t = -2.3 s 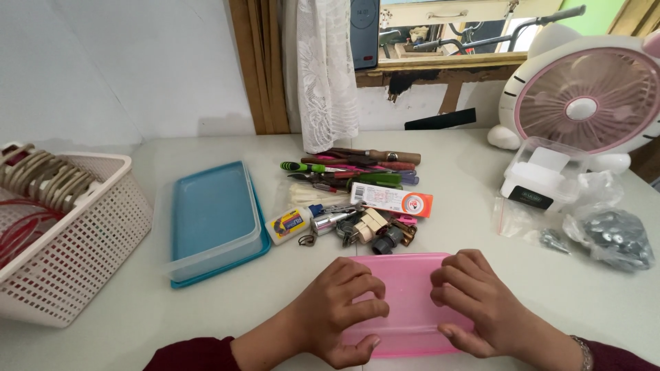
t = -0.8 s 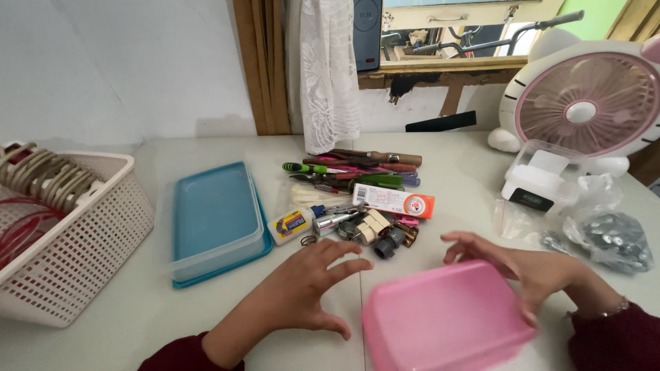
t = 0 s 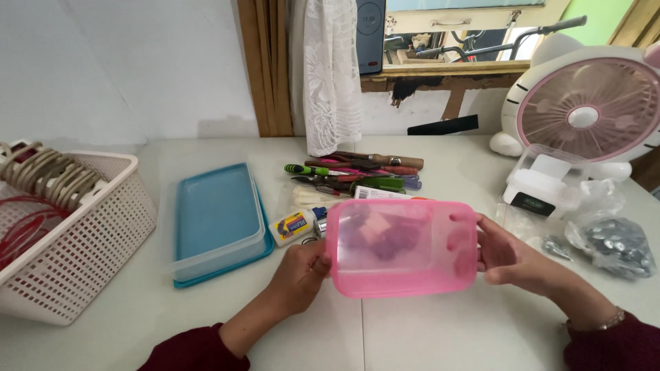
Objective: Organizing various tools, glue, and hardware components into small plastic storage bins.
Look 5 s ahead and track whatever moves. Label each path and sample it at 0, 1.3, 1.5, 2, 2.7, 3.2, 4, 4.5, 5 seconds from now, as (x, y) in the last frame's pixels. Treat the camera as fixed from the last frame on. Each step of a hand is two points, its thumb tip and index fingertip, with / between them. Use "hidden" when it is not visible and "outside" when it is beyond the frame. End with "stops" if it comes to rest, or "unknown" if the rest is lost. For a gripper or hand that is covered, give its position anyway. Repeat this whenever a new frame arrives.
pink plastic container: (402, 248) (421, 275) (415, 273) (414, 280) (408, 275) (402, 277) stops
white and orange Isarplas adhesive box: (393, 198) (393, 198) (393, 198) (393, 198) (393, 198) (393, 198) (393, 201) (434, 191) (410, 248)
left hand: (337, 262)/(338, 261) (353, 305)/(333, 285) (338, 266)/(325, 257) (362, 288)/(330, 256) (345, 268)/(322, 247) (314, 236)/(314, 242) (317, 253)/(330, 229) (324, 263)/(337, 237) (348, 285)/(338, 233)
right hand: (499, 265)/(449, 217) (477, 270)/(457, 250) (479, 241)/(470, 234) (470, 248)/(468, 238) (465, 255)/(482, 235) (485, 236)/(476, 253) (410, 223)/(424, 195) (455, 211)/(475, 192) (451, 253)/(463, 240)

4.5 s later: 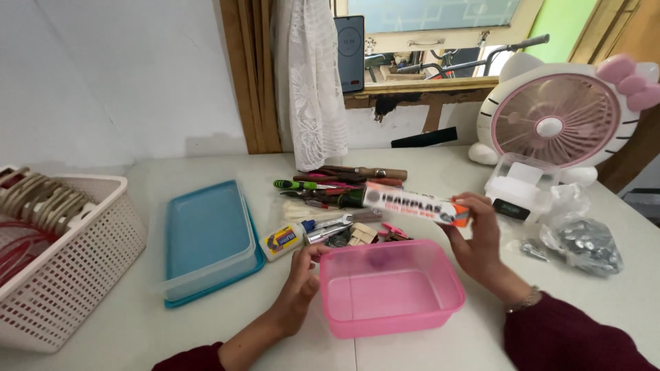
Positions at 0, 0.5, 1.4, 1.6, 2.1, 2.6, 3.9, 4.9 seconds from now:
white and orange Isarplas adhesive box: (416, 205) (396, 260) (482, 209) (465, 207) (434, 245) (409, 260) (386, 265) (384, 278)
left hand: (315, 277)/(327, 251) (339, 299)/(329, 247) (338, 291)/(334, 259) (337, 291)/(334, 260) (337, 289)/(334, 264) (337, 291)/(335, 265) (329, 291)/(330, 284) (334, 298)/(333, 273)
right hand: (439, 221)/(457, 202) (437, 262)/(447, 250) (477, 211)/(464, 207) (470, 208)/(458, 204) (436, 255)/(454, 211) (424, 272)/(434, 233) (421, 275)/(419, 245) (418, 280)/(422, 284)

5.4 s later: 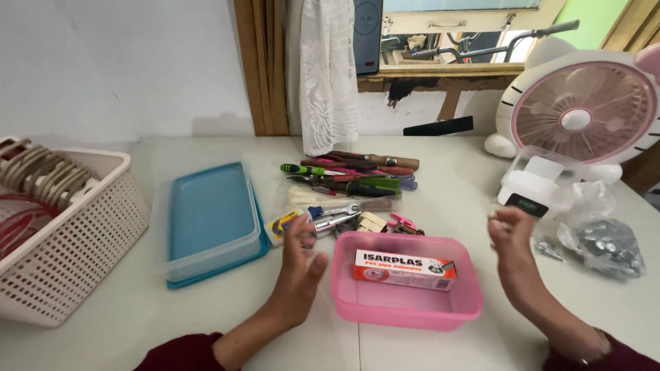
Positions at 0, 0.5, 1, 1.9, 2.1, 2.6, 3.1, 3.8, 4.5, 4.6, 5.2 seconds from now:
small white glue bottle with blue cap: (289, 223) (289, 223) (289, 223) (289, 223) (289, 223) (289, 223) (289, 223) (289, 223) (289, 223) (289, 223) (302, 214)
left hand: (331, 261)/(310, 217) (339, 255)/(295, 228) (338, 257)/(319, 241) (314, 258)/(318, 230) (322, 272)/(320, 234) (327, 286)/(314, 256) (327, 287)/(305, 267) (326, 290)/(308, 278) (312, 246)/(307, 212) (311, 242)/(304, 205) (301, 227)/(301, 198)
right hand: (489, 227)/(494, 213) (462, 275)/(512, 242) (464, 267)/(493, 242) (473, 244)/(491, 213) (464, 253)/(477, 218) (461, 265)/(459, 229) (462, 266)/(455, 242) (465, 267)/(457, 243) (481, 255)/(466, 234) (474, 264)/(462, 235) (455, 279)/(442, 261)

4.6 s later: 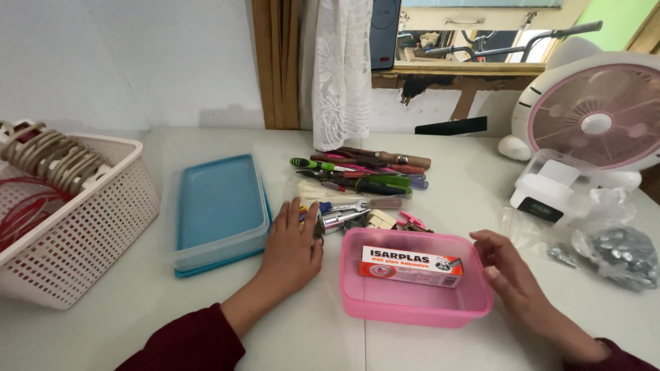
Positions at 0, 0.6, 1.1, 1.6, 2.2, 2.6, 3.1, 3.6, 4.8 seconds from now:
pink plastic container: (416, 277) (403, 283) (392, 291) (390, 301) stops
white and orange Isarplas adhesive box: (410, 266) (410, 266) (410, 266) (410, 266) (405, 274) (398, 275) (394, 279) (388, 286) (387, 288)
small white glue bottle with blue cap: (302, 215) (312, 213) (338, 207) (415, 256) (407, 315) (398, 312) (405, 315) (411, 328) (406, 325)
left hand: (320, 241)/(315, 204) (310, 227)/(311, 197) (341, 219)/(327, 179) (407, 279)/(408, 229) (370, 288)/(370, 247) (371, 285)/(372, 244) (369, 290)/(370, 252) (363, 299)/(359, 265) (363, 305)/(370, 247)
right hand: (485, 269)/(473, 240) (465, 284)/(452, 265) (455, 284)/(447, 259) (421, 290)/(419, 240) (433, 303)/(421, 293) (436, 366)/(411, 325) (432, 366)/(430, 324) outside/(432, 312) (437, 365)/(435, 338)

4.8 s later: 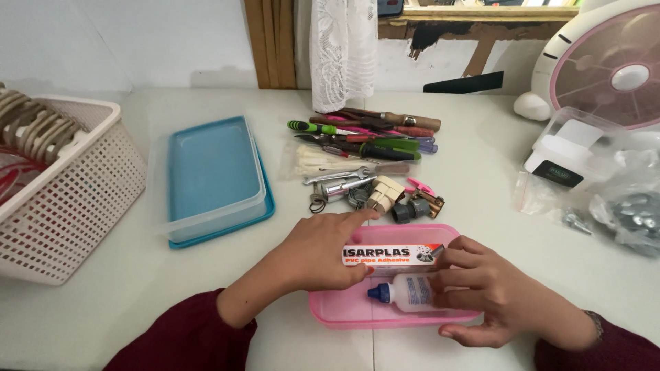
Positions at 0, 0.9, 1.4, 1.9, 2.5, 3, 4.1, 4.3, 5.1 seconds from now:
left hand: (365, 273)/(372, 213) (365, 279)/(371, 222) (366, 288)/(372, 223) (363, 278)/(373, 226) (346, 265)/(371, 225) (338, 265)/(369, 220) (351, 271)/(375, 216) stops
right hand: (443, 333)/(440, 305) (444, 345)/(434, 313) (444, 324)/(424, 281) (441, 328)/(425, 278) (444, 327)/(418, 289) (446, 326)/(437, 299) (455, 294)/(435, 286) (455, 287)/(437, 281) (458, 282)/(437, 273)

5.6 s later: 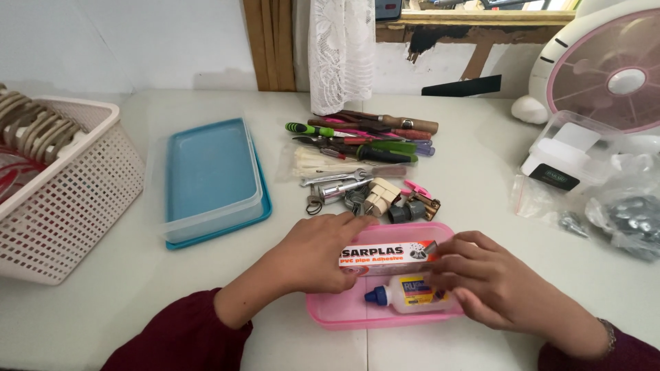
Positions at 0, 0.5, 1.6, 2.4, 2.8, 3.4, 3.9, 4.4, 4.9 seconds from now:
pink plastic container: (389, 276) (389, 276) (389, 276) (389, 276) (389, 276) (389, 276) (389, 276) (401, 288) (399, 298)
left hand: (351, 278)/(370, 221) (356, 277)/(370, 225) (359, 271)/(369, 226) (357, 271)/(371, 220) (318, 184)/(333, 167) (325, 190)/(328, 191) (335, 215)/(338, 183) (333, 218)/(337, 190) (333, 219)/(337, 189)
right hand: (452, 293)/(432, 282) (450, 316)/(432, 306) (449, 317)/(435, 303) (460, 337)/(426, 300) (512, 308)/(445, 238) (501, 288)/(436, 223) (485, 286)/(435, 221) (458, 255)/(443, 228) (460, 256)/(440, 247)

